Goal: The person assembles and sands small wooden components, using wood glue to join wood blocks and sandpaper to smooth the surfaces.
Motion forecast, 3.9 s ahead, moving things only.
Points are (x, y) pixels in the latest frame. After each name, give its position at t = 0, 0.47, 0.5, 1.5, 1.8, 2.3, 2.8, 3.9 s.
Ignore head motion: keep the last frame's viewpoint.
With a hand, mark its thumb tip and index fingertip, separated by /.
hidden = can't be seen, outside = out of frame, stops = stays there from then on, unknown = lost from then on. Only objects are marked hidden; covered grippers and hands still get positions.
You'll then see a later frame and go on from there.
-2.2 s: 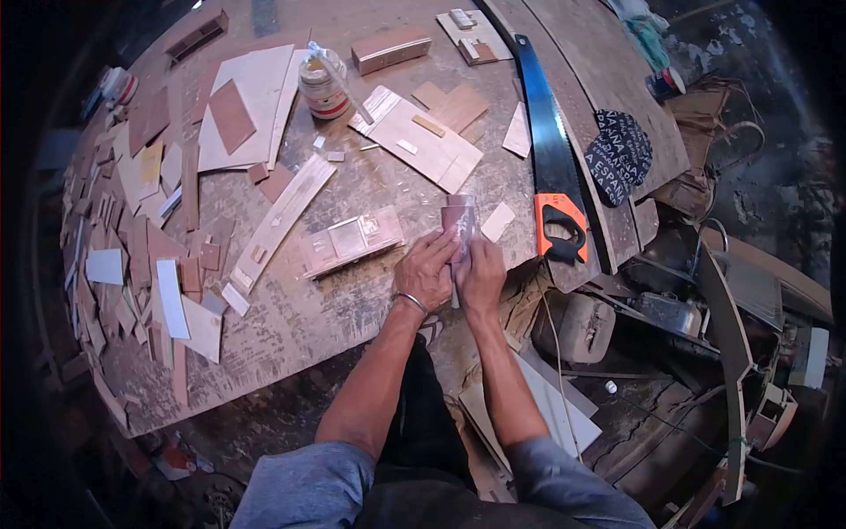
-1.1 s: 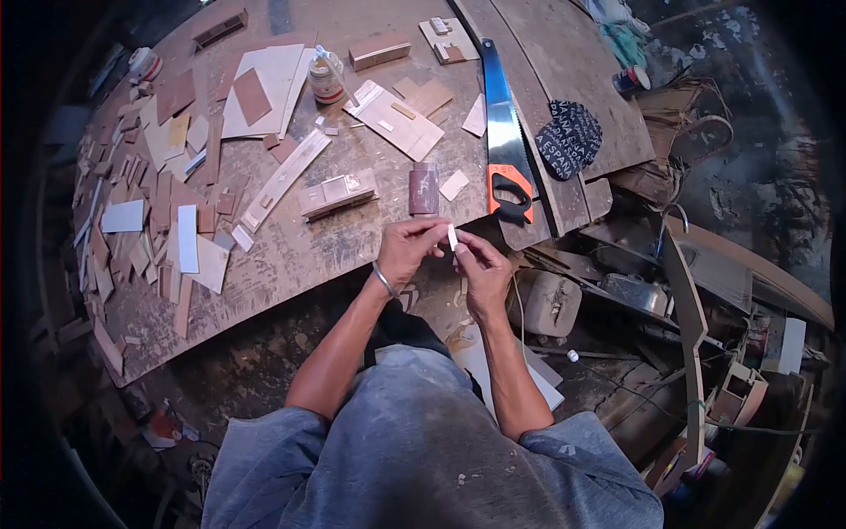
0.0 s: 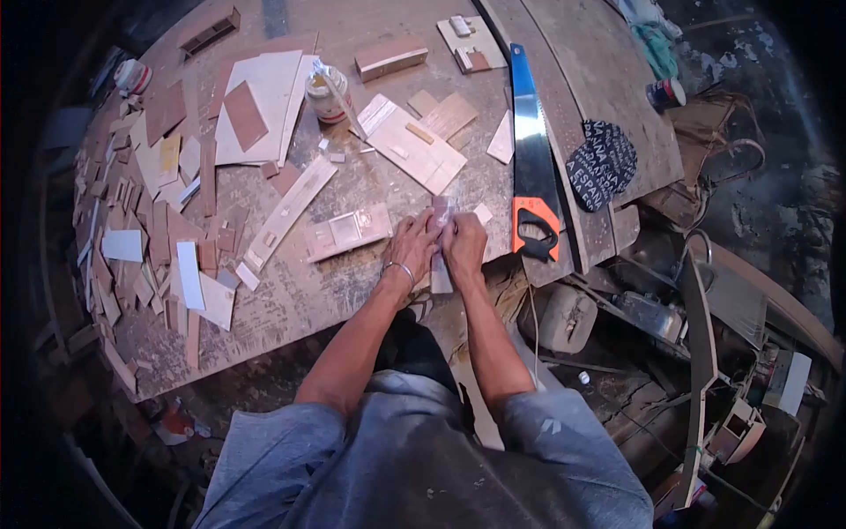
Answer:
small pale wood strip: (451, 217) (459, 218) (460, 223) (450, 218) (449, 213) (476, 234) (452, 215) (452, 234)
right hand: (454, 228)/(455, 224) (460, 215)/(460, 209) (463, 221)/(462, 215) (448, 234)/(449, 229) (448, 228)/(450, 227) (478, 226)/(480, 217) (457, 218)/(458, 217) (448, 245)/(451, 241)

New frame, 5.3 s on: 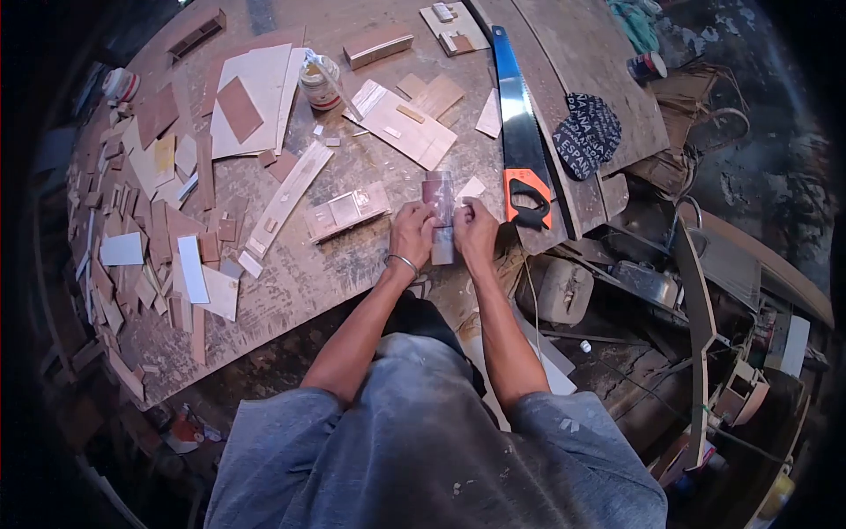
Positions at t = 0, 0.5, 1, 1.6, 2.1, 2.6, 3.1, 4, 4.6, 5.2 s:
small pale wood strip: (461, 208) (442, 191) (444, 200) (439, 186) (454, 182) (458, 200) (446, 217) (442, 185) (453, 297) (428, 325)
left hand: (434, 224)/(431, 198) (426, 221)/(432, 197) (427, 221)/(431, 199) (425, 222)/(431, 200) (429, 222)/(432, 199) (430, 222)/(431, 197) (427, 222)/(431, 198) (428, 220)/(430, 200) (314, 205)/(330, 189) (328, 215)/(359, 201)
right hand: (460, 208)/(465, 202) (442, 193)/(446, 196) (440, 203)/(445, 201) (438, 187)/(443, 191) (456, 182)/(458, 173) (460, 201)/(456, 192) (441, 222)/(445, 219) (440, 188)/(444, 187) (452, 303)/(451, 299) (424, 328)/(425, 322)

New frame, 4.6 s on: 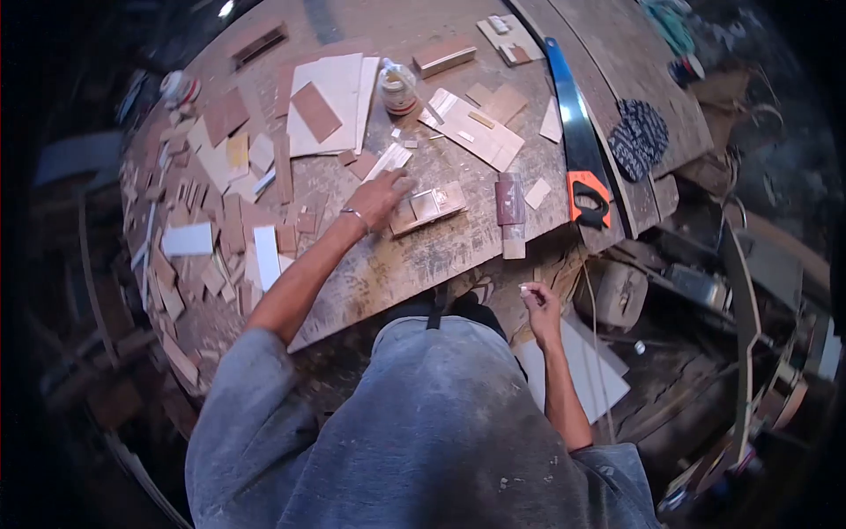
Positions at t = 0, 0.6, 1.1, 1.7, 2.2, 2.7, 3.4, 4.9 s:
small pale wood strip: (525, 288) (501, 313) (502, 326) (512, 286) hidden hidden hidden (390, 285)
miniature wooden cabinet: (427, 208) (430, 210) (429, 207) (447, 234) (454, 217) (457, 224) (449, 246) (432, 248)
left hand: (399, 199)/(414, 185) (409, 210)/(439, 197) (438, 223)/(429, 203) (447, 225)/(442, 230) (423, 202)/(451, 203) (447, 237)/(452, 211) (423, 256)/(426, 220) (394, 256)/(414, 227)
right hand: (524, 293)/(522, 290) (498, 316)/(499, 311) (498, 328)/(500, 323) (515, 287)/(513, 280) (504, 215)/(480, 207) (497, 214)/(468, 212) (481, 239)/(465, 235) (413, 295)/(407, 283)

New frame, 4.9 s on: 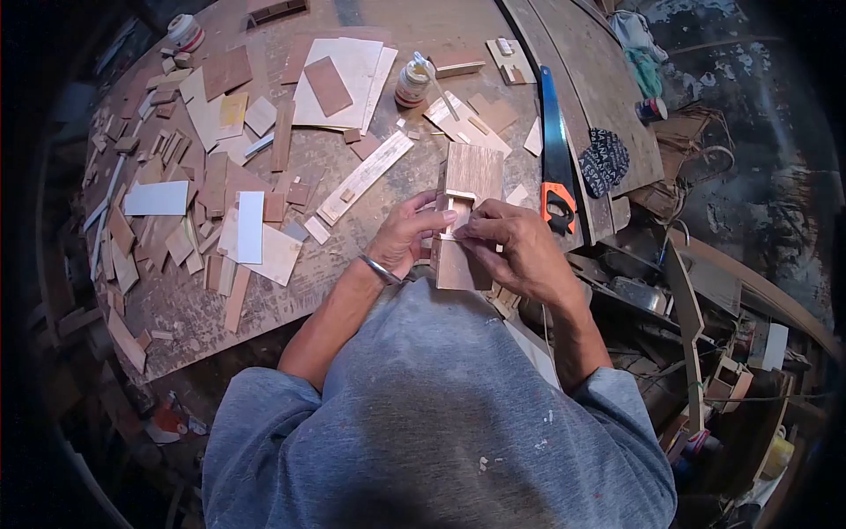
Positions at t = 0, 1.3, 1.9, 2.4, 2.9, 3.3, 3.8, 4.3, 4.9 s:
small pale wood strip: (449, 237) (455, 248) (458, 227) (456, 203) (458, 203) (462, 203) (466, 203) stops
miniature wooden cabinet: (468, 217) (470, 237) (460, 209) (445, 183) (446, 178) (448, 172) (452, 168) (457, 178) (464, 183)
left hand: (449, 214)/(455, 196) (448, 224)/(462, 212) (453, 208)/(446, 197) (445, 187)/(431, 177) (444, 187)/(431, 171) (443, 185)/(434, 154) (447, 187)/(442, 168) (448, 189)/(439, 164) (456, 190)/(450, 174)
right hand: (472, 246)/(465, 237) (485, 228)/(461, 217) (476, 225)/(474, 211) (446, 219)/(493, 166) (447, 216)/(491, 165) (453, 227)/(497, 179) (461, 230)/(470, 210) (492, 234)/(496, 203) (480, 229)/(482, 195)

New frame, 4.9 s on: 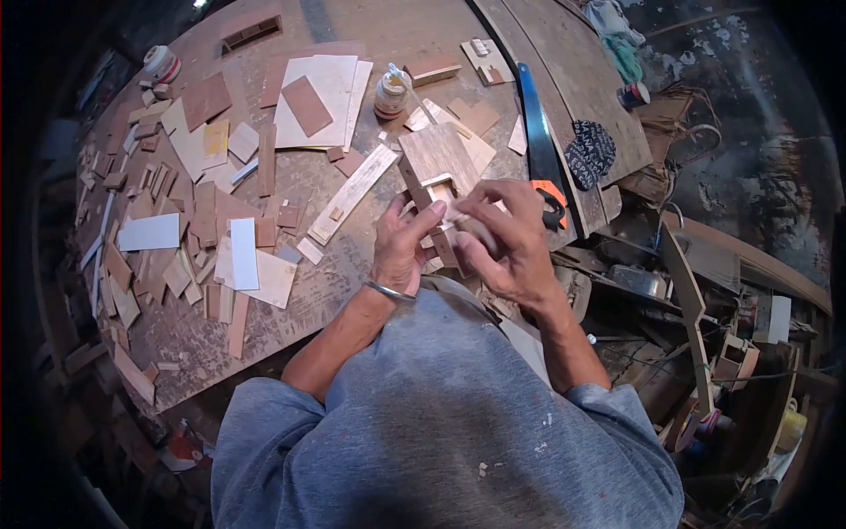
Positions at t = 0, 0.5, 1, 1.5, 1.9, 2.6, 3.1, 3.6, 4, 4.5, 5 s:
small pale wood strip: (452, 221) (455, 218) (463, 211) (449, 229) (454, 232) (452, 230) (453, 240) (452, 238) (453, 238) (450, 229) (468, 237)
miniature wooden cabinet: (447, 196) (448, 192) (452, 197) (456, 202) (461, 208) (462, 212) (465, 217) (466, 218) (463, 219) (457, 215) (411, 215)
left hand: (438, 205)/(432, 188) (443, 205)/(427, 181) (439, 201)/(430, 185) (444, 208)/(438, 189) (445, 212)/(446, 197) (439, 212)/(451, 205) (444, 218)/(454, 213) (447, 216)/(457, 214) (448, 217)/(450, 212) (443, 216)/(441, 210) (416, 217)/(405, 201)
right hand: (465, 243)/(464, 209) (469, 210)/(472, 198) (482, 219)/(480, 201) (476, 238)/(465, 223) (483, 233)/(471, 218) (512, 219)/(483, 209) (495, 250)/(462, 238) (474, 242)/(466, 229) (469, 240)/(465, 229) (464, 234)/(457, 221) (471, 236)/(467, 236)

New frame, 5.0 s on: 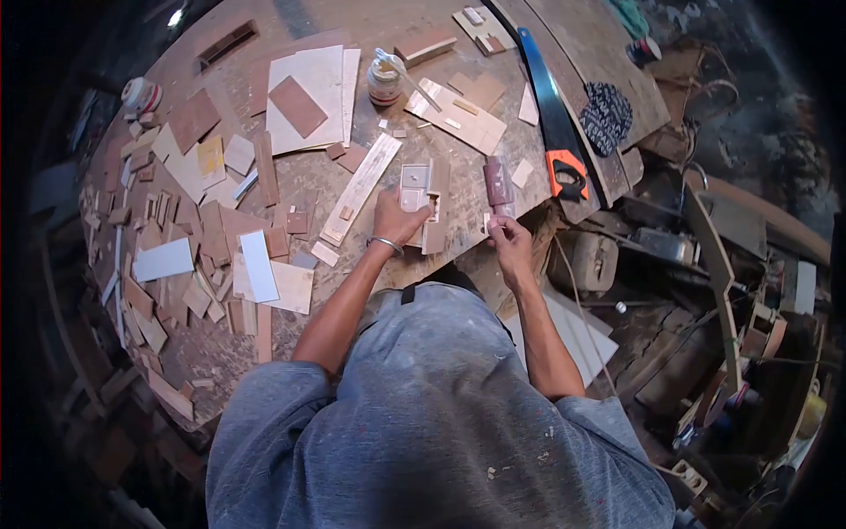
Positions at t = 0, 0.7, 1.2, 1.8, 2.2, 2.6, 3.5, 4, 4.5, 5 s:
small pale wood strip: (485, 224) (523, 259) (521, 195) (505, 186) (504, 193) (503, 190) (505, 186) (508, 194) (509, 191) (502, 179)
left hand: (428, 209)/(414, 192) (426, 210)/(440, 189) (492, 233)/(494, 214) (495, 219)/(499, 198) stops
right hand: (489, 223)/(485, 223) (528, 257)/(520, 259) (522, 196)/(523, 192) (506, 186)/(512, 184) (506, 197)/(510, 194) (503, 194)/(509, 192) (503, 195)/(508, 191) (504, 189)/(508, 187) (504, 188)/(508, 188) (502, 183)/(505, 180)

